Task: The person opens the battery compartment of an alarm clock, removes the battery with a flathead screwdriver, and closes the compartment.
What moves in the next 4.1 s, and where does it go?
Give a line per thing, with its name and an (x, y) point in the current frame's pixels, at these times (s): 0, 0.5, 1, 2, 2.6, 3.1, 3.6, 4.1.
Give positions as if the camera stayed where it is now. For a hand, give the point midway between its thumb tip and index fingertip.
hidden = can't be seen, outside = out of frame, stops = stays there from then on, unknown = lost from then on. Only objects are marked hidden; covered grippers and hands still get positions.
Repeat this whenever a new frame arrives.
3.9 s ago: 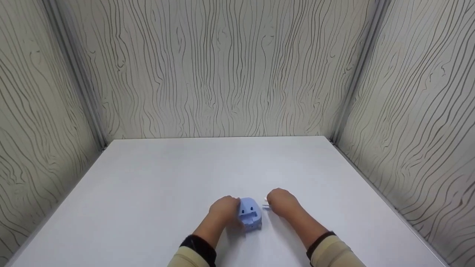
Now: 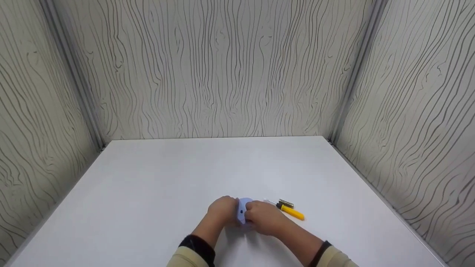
light blue alarm clock: (246, 213) (245, 213) (245, 213) (244, 203) (244, 194) (245, 190) (246, 190) (243, 201)
left hand: (244, 221) (244, 221) (245, 218) (247, 202) (247, 200) (239, 191) (242, 199) (241, 208)
right hand: (251, 229) (249, 226) (247, 224) (255, 213) (258, 201) (258, 197) (259, 195) (256, 207)

